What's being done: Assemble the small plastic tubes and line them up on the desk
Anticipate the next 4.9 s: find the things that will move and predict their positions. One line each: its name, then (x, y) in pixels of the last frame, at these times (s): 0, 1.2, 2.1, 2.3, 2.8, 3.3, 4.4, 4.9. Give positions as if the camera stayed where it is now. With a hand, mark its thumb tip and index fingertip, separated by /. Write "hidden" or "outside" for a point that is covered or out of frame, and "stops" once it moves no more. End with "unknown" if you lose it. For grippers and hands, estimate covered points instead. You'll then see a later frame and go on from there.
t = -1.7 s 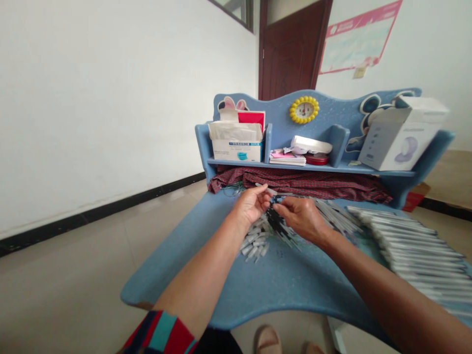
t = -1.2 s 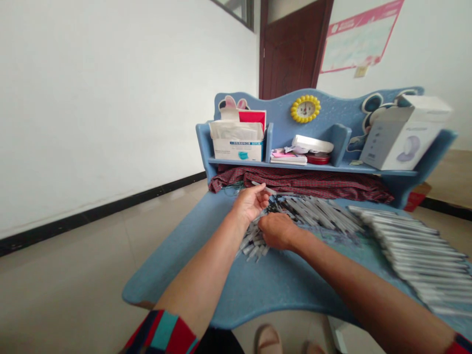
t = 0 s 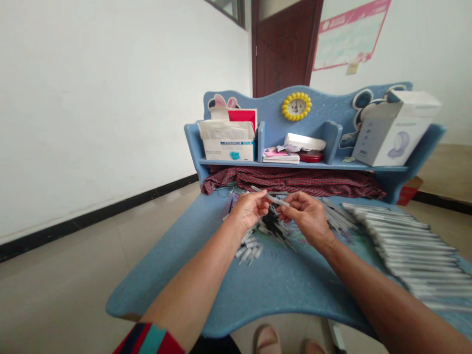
right hand: (280, 207)/(286, 203) (293, 225)/(293, 225) (287, 203)/(288, 205) (288, 203)/(289, 202) (281, 204)/(284, 204) (285, 207)/(282, 204) (284, 202)/(283, 211) (281, 206)/(284, 210)

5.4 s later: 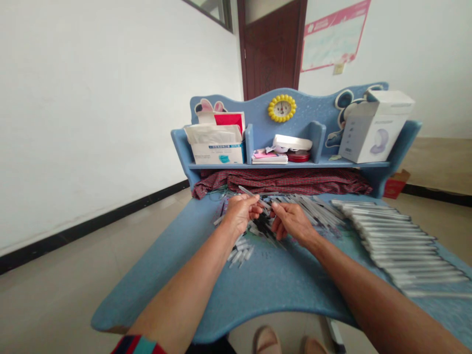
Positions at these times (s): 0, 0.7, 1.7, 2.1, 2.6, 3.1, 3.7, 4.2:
grey plastic pen tube: (255, 198) (255, 198) (257, 194) (261, 195) (291, 180) (282, 182) (262, 203) (259, 204)
left hand: (262, 196)/(257, 200) (262, 197)/(258, 200) (264, 195)/(262, 198) (270, 197)/(268, 199) (284, 221)/(281, 223) (270, 208)/(270, 210) (244, 190)/(241, 191) (242, 188)/(237, 194)
right hand: (270, 205)/(272, 217) (272, 207)/(273, 217) (275, 204)/(274, 216) (271, 207)/(277, 213) (292, 190)/(295, 198) (287, 195)/(289, 203) (275, 213)/(279, 220) (273, 215)/(279, 222)

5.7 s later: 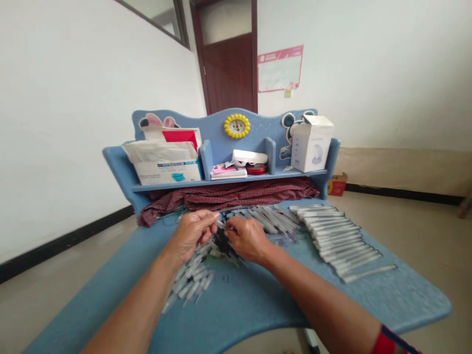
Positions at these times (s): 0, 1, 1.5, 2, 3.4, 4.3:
grey plastic pen tube: (221, 225) (312, 213) hidden hidden hidden hidden
left hand: (219, 212)/(217, 223) (220, 220)/(214, 229) (211, 228)/(207, 237) (214, 247)/(215, 251) (209, 262)/(215, 263) (215, 237)/(216, 237)
right hand: (229, 232)/(228, 231) (332, 219)/(326, 219) unknown

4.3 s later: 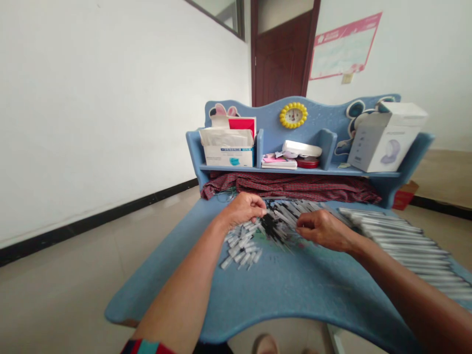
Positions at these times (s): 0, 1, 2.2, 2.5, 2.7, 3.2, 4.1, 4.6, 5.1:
grey plastic pen tube: (281, 218) (280, 220) (276, 213) (267, 196) (257, 191) (256, 193) (264, 200) (264, 201) (270, 208)
left hand: (267, 214)/(267, 214) (270, 212)/(268, 213) (273, 212)/(270, 217) (254, 197)/(250, 202) (246, 193)/(242, 198) (246, 195)/(242, 200) (249, 200)/(243, 205) (248, 200)/(242, 205) (256, 207)/(249, 211)

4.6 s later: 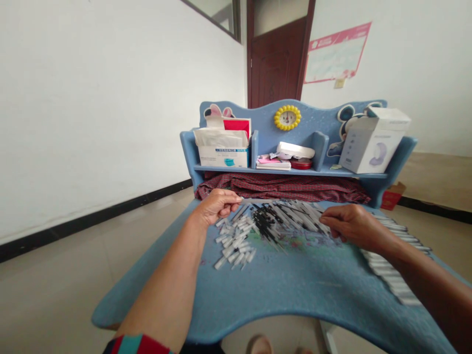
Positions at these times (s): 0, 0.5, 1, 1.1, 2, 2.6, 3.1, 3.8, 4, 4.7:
grey plastic pen tube: (258, 202) (264, 209) (270, 203) (270, 198) (261, 193) (268, 197) (271, 199) (272, 200) (272, 200) (273, 206)
left hand: (243, 201)/(236, 206) (250, 207)/(243, 212) (254, 204)/(250, 209) (252, 201)/(247, 206) (246, 197)/(242, 202) (252, 200)/(247, 205) (255, 201)/(249, 207) (256, 203)/(251, 207) (256, 203)/(251, 207) (259, 206)/(253, 210)
right hand: (322, 220)/(330, 233) (316, 223)/(323, 235) (289, 199)/(292, 219) (288, 195)/(287, 214) (284, 217)/(282, 221) (291, 197)/(293, 197) (294, 200)/(296, 197) (294, 200)/(296, 198) (295, 200)/(296, 199) (293, 206)/(293, 216)

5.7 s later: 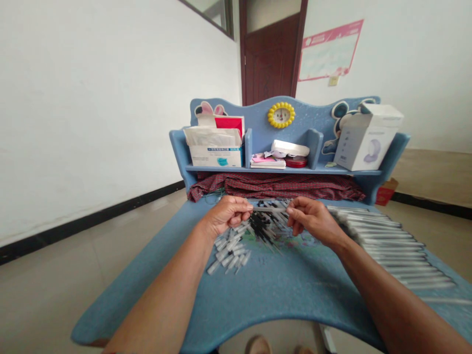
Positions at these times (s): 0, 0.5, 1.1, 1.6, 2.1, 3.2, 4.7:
grey plastic pen tube: (269, 209) (270, 211) (270, 211) (271, 212) (270, 215) (268, 222) (366, 216)
left hand: (254, 209)/(248, 215) (255, 209)/(249, 216) (255, 210)/(249, 216) (256, 211)/(250, 216) (258, 213)/(253, 218) (268, 208)/(261, 224) (263, 211)/(255, 220)
right hand: (287, 209)/(291, 218) (288, 205)/(291, 222) (288, 205)/(291, 223) (287, 206)/(290, 223) (281, 216)/(283, 217) (275, 226)/(279, 235) (394, 225)/(383, 222)

